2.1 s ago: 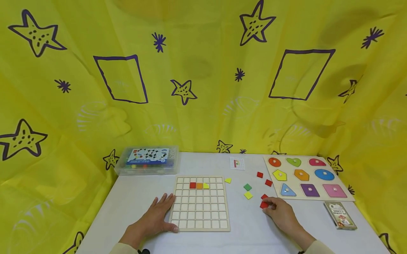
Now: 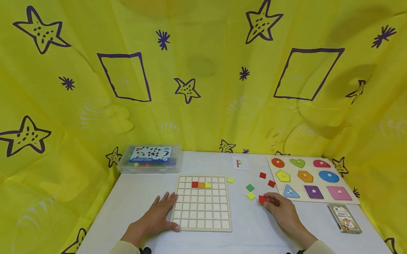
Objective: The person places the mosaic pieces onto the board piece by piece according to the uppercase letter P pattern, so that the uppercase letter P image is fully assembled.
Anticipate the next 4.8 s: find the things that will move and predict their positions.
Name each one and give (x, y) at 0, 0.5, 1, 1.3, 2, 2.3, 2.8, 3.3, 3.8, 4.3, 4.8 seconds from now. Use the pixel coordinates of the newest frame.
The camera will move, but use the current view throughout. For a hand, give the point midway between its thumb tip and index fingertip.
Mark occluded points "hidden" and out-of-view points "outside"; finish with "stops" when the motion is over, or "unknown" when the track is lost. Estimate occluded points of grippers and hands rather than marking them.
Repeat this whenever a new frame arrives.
red square mosaic tile: (262, 199) (254, 189) (244, 181) (237, 179) (216, 179) (208, 179) (200, 183) (195, 188) stops
right hand: (268, 201) (259, 191) (249, 182) (242, 181) (221, 180) (212, 180) (203, 184) (199, 189) stops

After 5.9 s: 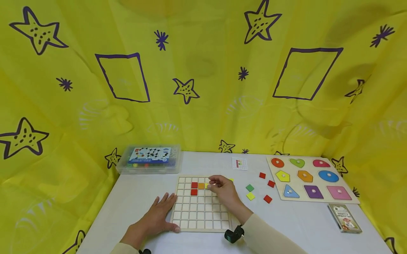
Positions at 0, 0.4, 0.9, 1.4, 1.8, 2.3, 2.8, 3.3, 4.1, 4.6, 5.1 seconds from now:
red square mosaic tile: (268, 199) (268, 199) (268, 199) (268, 199) (264, 203) (264, 203) (265, 201) (266, 197) (260, 188) (251, 185) (233, 184)
right hand: (212, 183) (237, 184) (267, 193) (272, 200) (270, 203) (269, 204) (270, 202) (271, 199) (266, 191) (256, 188) (238, 186)

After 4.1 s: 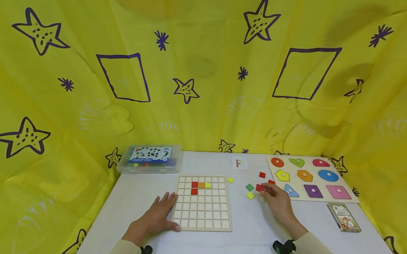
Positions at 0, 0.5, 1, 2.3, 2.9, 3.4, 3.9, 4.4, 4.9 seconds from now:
red square mosaic tile: (259, 188) (251, 185) (233, 184) (200, 191) (198, 195) stops
right hand: (265, 190) (256, 187) (238, 185) (203, 193) (201, 196) (200, 199) (201, 199) (202, 194) (211, 187)

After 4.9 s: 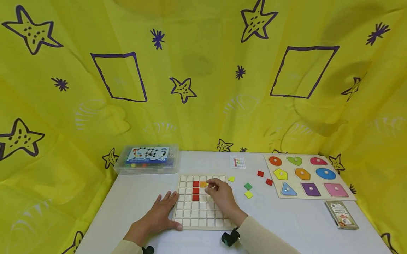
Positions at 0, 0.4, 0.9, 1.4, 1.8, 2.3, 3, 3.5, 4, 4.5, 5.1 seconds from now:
red square mosaic tile: (261, 174) (261, 174) (261, 174) (261, 174) (261, 174) (261, 173) (255, 174) (249, 171) (243, 172) (238, 176) (228, 182)
right hand: (209, 187) (229, 183) (253, 175) (267, 170) (269, 172) (266, 175) (259, 175) (254, 172) (247, 173) (242, 177) (233, 183)

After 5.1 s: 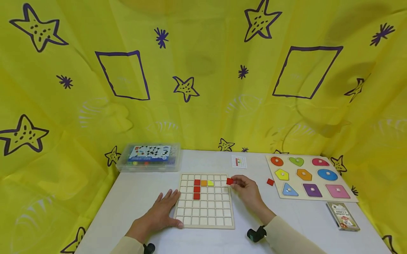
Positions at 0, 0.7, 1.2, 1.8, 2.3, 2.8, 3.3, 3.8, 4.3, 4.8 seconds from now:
red square mosaic tile: (230, 181) (213, 190) (199, 199) (197, 202) stops
right hand: (234, 183) (217, 191) (202, 200) (200, 204) (199, 205) (200, 204) (204, 198) (231, 182) (263, 177) (273, 179)

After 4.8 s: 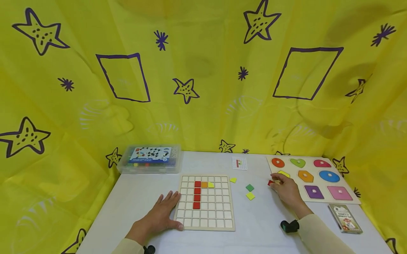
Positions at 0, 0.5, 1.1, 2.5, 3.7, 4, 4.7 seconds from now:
red square mosaic tile: (271, 183) (269, 185) (268, 185) (264, 179) (236, 183) (227, 188) (201, 207)
right hand: (274, 180) (272, 185) (272, 187) (269, 180) (241, 185) (231, 190) (206, 209)

